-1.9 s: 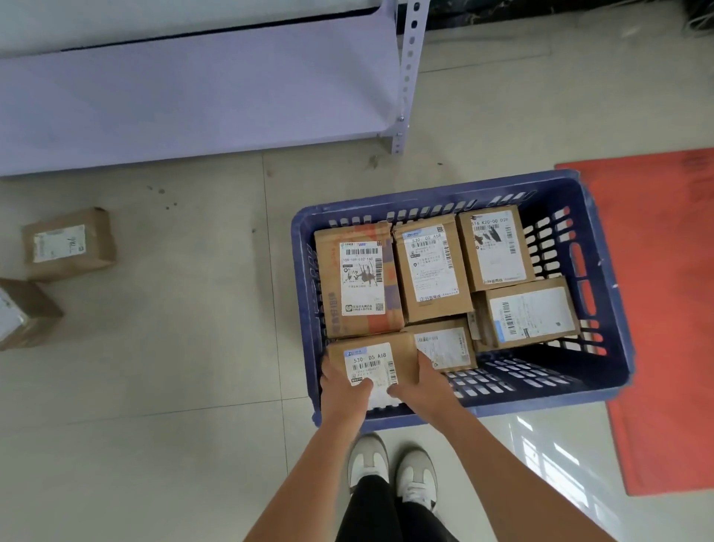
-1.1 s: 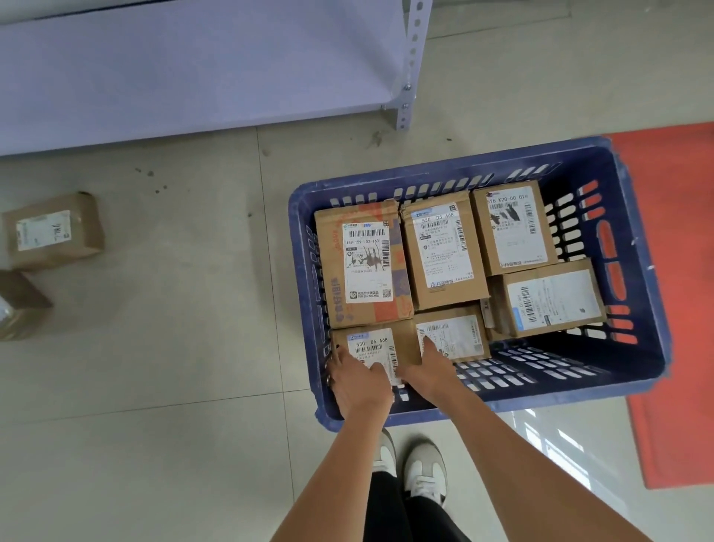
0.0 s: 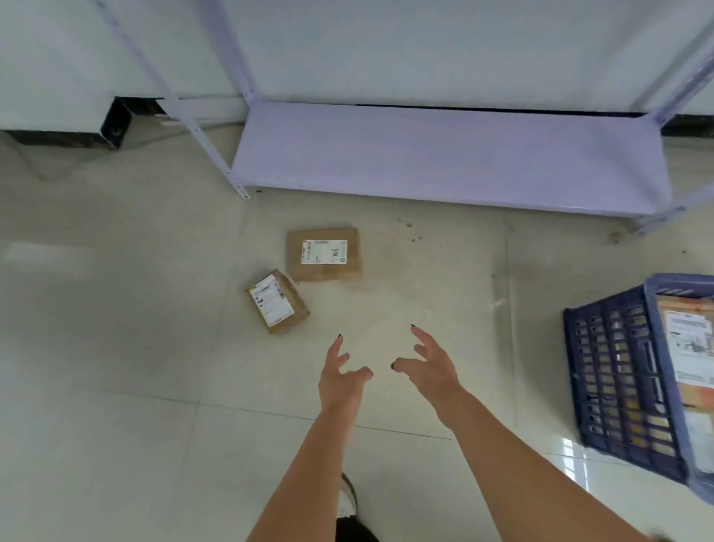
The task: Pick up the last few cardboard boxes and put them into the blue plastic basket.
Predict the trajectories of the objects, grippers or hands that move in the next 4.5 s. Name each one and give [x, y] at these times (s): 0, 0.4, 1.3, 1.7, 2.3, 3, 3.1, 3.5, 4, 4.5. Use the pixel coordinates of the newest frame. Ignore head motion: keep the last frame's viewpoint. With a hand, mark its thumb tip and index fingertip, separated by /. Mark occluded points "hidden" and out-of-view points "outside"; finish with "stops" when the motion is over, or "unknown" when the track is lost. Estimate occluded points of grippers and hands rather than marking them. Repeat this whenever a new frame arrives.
cardboard box with yellow-cornered label: [277, 301] [277, 301] [285, 299] [348, 275] [702, 280] outside outside outside outside outside
left hand: [368, 373]/[343, 335] [281, 368]/[262, 343] [273, 314]/[254, 297] [321, 290]/[313, 259] [706, 287]/[641, 234] outside outside outside outside outside
right hand: [393, 362]/[409, 323] [289, 346]/[308, 312] [279, 319]/[312, 279] [350, 294]/[391, 252] outside outside outside outside outside outside

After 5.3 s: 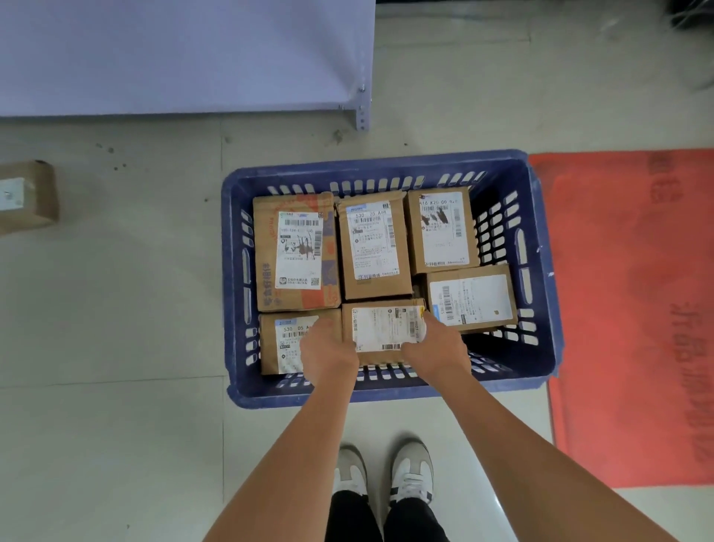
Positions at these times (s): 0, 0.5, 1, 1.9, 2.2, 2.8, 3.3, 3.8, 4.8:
cardboard box marked 7786: [25, 197] [25, 197] [25, 197] [17, 198] outside outside [158, 236] [314, 256] [315, 232]
left hand: [344, 343]/[346, 331] [213, 251]/[180, 182] outside outside outside outside [35, 295]/[21, 205] [247, 301]/[228, 227] [274, 247]/[257, 205]
right hand: [408, 346]/[413, 321] [238, 245]/[274, 187] outside [20, 208]/[30, 173] outside/[7, 182] outside [118, 259]/[218, 170] [337, 289]/[395, 217] [333, 245]/[373, 209]

